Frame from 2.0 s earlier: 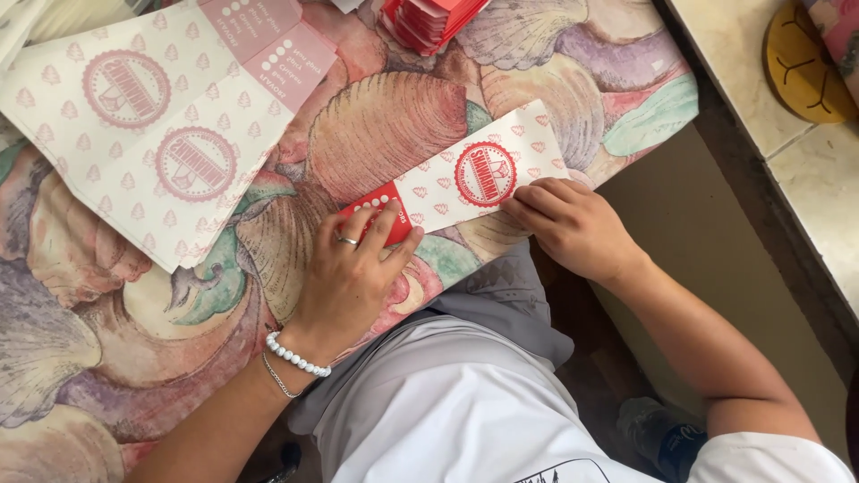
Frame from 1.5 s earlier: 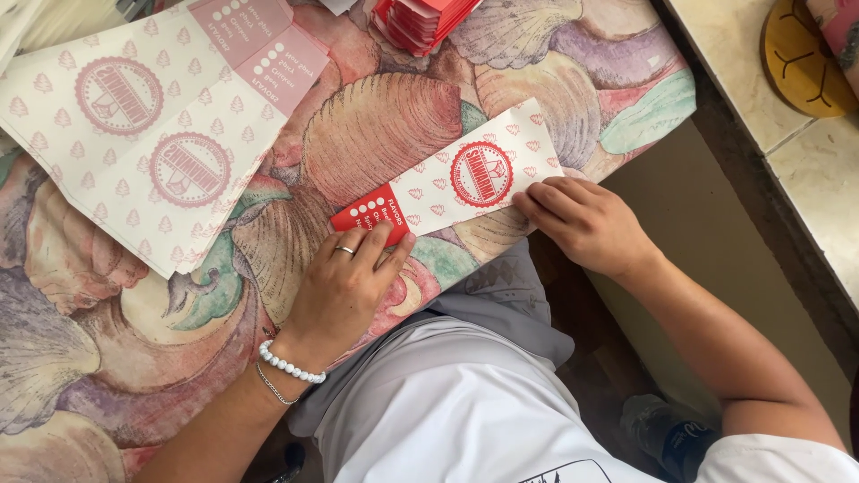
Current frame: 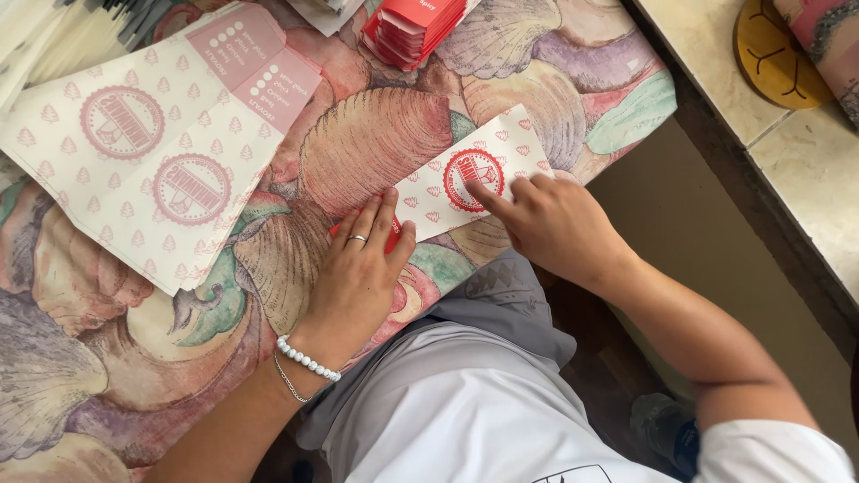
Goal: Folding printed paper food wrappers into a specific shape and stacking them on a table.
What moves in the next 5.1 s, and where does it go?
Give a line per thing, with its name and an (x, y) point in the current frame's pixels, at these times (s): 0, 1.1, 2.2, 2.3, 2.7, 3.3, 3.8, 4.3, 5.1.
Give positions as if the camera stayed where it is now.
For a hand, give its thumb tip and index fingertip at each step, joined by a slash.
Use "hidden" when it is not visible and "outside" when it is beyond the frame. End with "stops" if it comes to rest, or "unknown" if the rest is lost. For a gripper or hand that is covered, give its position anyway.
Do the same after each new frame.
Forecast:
red and white printed paper wrapper: (450, 189) (452, 189) hidden hidden outside stops
left hand: (387, 258)/(407, 227) (382, 258)/(420, 236) (286, 253)/(214, 199) (265, 263)/(185, 208) (214, 254)/(212, 238) (216, 263)/(96, 207) (132, 227)/(124, 237) (120, 225)/(113, 229) (116, 226)/(93, 232)
right hand: (510, 208)/(475, 186) (529, 204)/(522, 205) unknown

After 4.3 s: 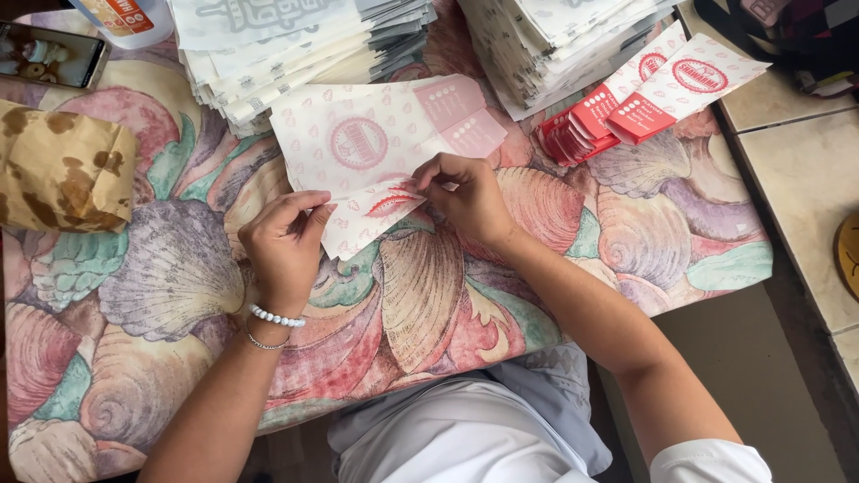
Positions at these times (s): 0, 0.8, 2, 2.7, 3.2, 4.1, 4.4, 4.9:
red and white printed paper wrapper: (383, 161) (379, 161) (559, 216) (560, 230) (561, 227) (565, 225) (566, 224) (558, 219)
left hand: (332, 198)/(329, 200) (334, 198)/(316, 196) (518, 202)/(509, 188) (509, 216)/(504, 197) (510, 220)/(508, 210) (495, 227)/(496, 216) (499, 224)/(500, 210) (495, 218)/(496, 206)
right hand: (409, 188)/(410, 186) (387, 208)/(393, 171) (627, 242)/(689, 198) (631, 258)/(702, 231) (643, 266)/(726, 245) (639, 189)/(642, 185) (639, 187)/(640, 188) (663, 227)/(720, 192)

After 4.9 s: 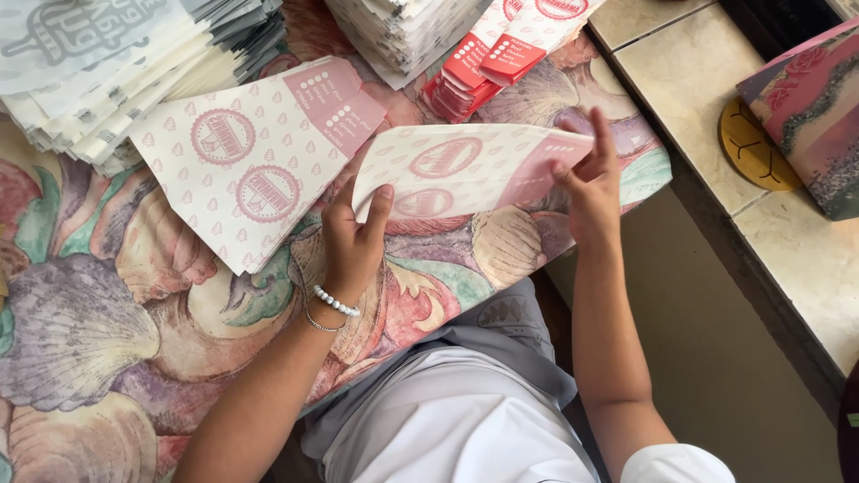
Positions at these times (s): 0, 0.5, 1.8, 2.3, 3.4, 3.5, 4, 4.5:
red and white printed paper wrapper: (459, 176) (464, 175) (455, 174) (471, 247) stops
left hand: (386, 190)/(389, 178) (398, 194)/(398, 183) (405, 203)/(406, 206) (392, 181)/(395, 170) (393, 178)/(398, 179) stops
right hand: (554, 158)/(599, 111) (541, 178)/(566, 149) (503, 127)/(504, 132) (453, 177)/(457, 173) (476, 184)/(471, 180) (481, 185)/(473, 181) (486, 184)/(471, 182) (489, 186)/(468, 183)

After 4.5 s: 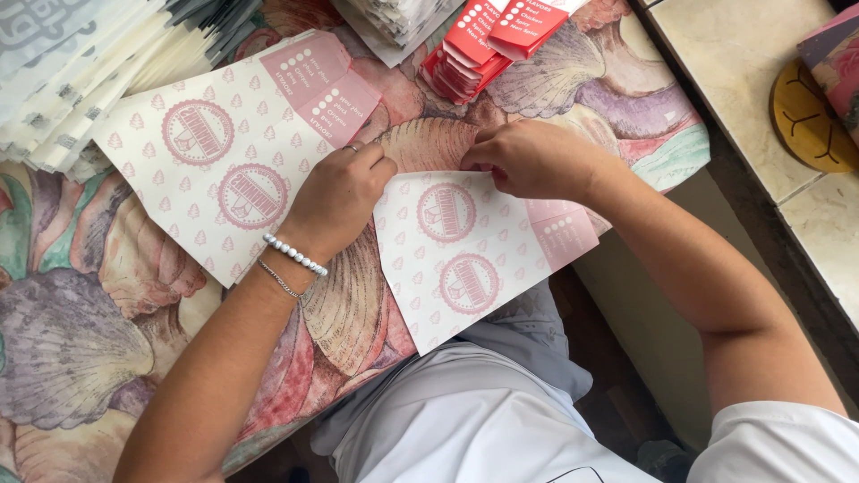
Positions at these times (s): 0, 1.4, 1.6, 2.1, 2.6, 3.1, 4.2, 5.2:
left hand: (381, 170)/(387, 173) (412, 197)/(431, 174) (419, 207)/(431, 175) (420, 210)/(421, 174) (422, 215)/(424, 175) (420, 220)/(443, 173) (432, 213)/(467, 176) (435, 216)/(467, 178)
right hand: (496, 173)/(472, 170) (477, 176)/(441, 182) (477, 180)/(447, 185) (483, 179)/(450, 186) (565, 166)/(538, 161) (556, 182)/(528, 176) (553, 180)/(504, 173) (553, 189)/(541, 182)

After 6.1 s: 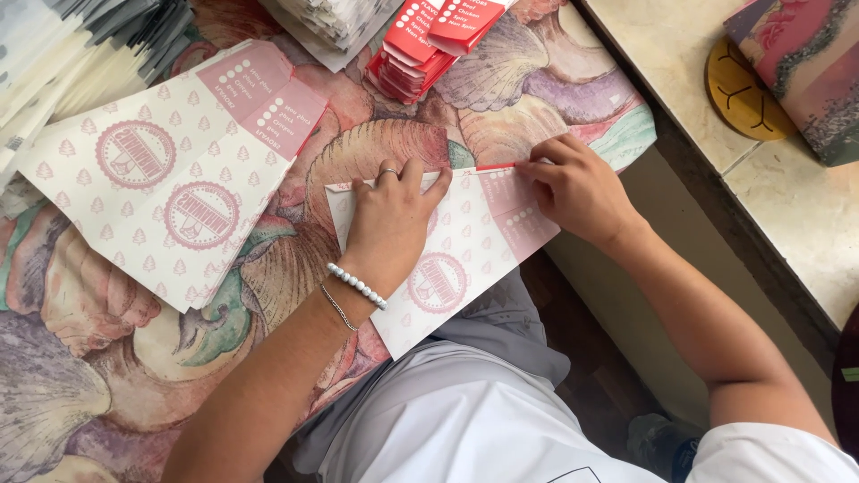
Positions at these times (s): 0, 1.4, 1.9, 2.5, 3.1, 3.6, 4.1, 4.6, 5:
red and white printed paper wrapper: (444, 240) (441, 243) (441, 241) (439, 241) (440, 242) (440, 241) (437, 237) (441, 238) (454, 197)
left hand: (411, 212)/(444, 176) (398, 212)/(430, 176) (379, 214)/(399, 179) (384, 215)/(400, 181) (390, 216)/(418, 178) (392, 215)/(426, 177) (439, 187)/(443, 162) (437, 180)/(445, 175) (378, 174)/(377, 165)
right hand: (535, 182)/(524, 176) (492, 191)/(481, 178) (486, 194)/(469, 172) (490, 198)/(478, 176) (504, 190)/(499, 179) (498, 198)/(470, 168) (508, 192)/(475, 164) (567, 174)/(572, 109) (523, 244)/(559, 123)

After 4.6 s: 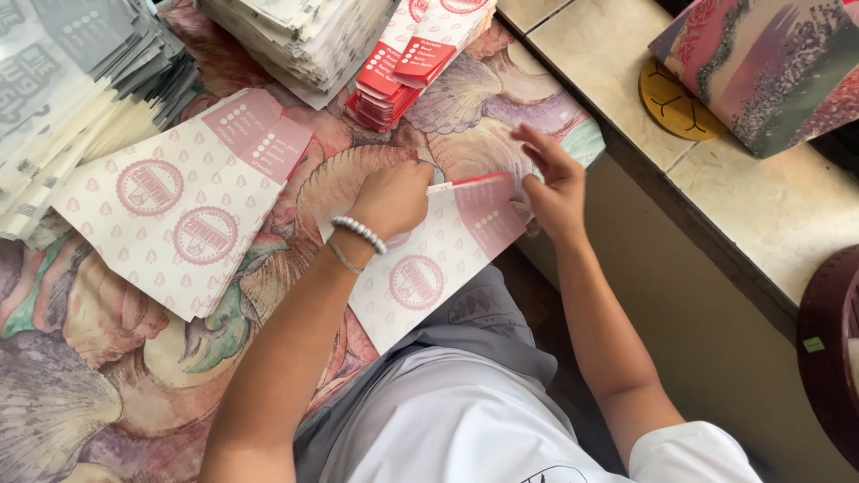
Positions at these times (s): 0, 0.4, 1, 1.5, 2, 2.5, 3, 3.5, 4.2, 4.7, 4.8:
red and white printed paper wrapper: (423, 246) (420, 197) (422, 223) (430, 199) (422, 199) (431, 207) (439, 220) stops
left hand: (416, 195)/(423, 191) (354, 181)/(353, 175) (330, 268)/(333, 232) (341, 216)/(337, 205) (332, 221)/(332, 212) (341, 244)/(345, 239) (367, 281)/(370, 277) (364, 279)/(364, 277) (367, 284)/(378, 272) stops
right hand: (528, 180)/(522, 123) (483, 234)/(502, 131) (467, 182)/(464, 168) (420, 167)/(405, 157) (412, 279)/(402, 281) (402, 294)/(362, 282) (410, 300)/(393, 290) (407, 272)/(403, 268) (406, 275)/(401, 269) (424, 266)/(422, 262) (424, 265)/(423, 262)

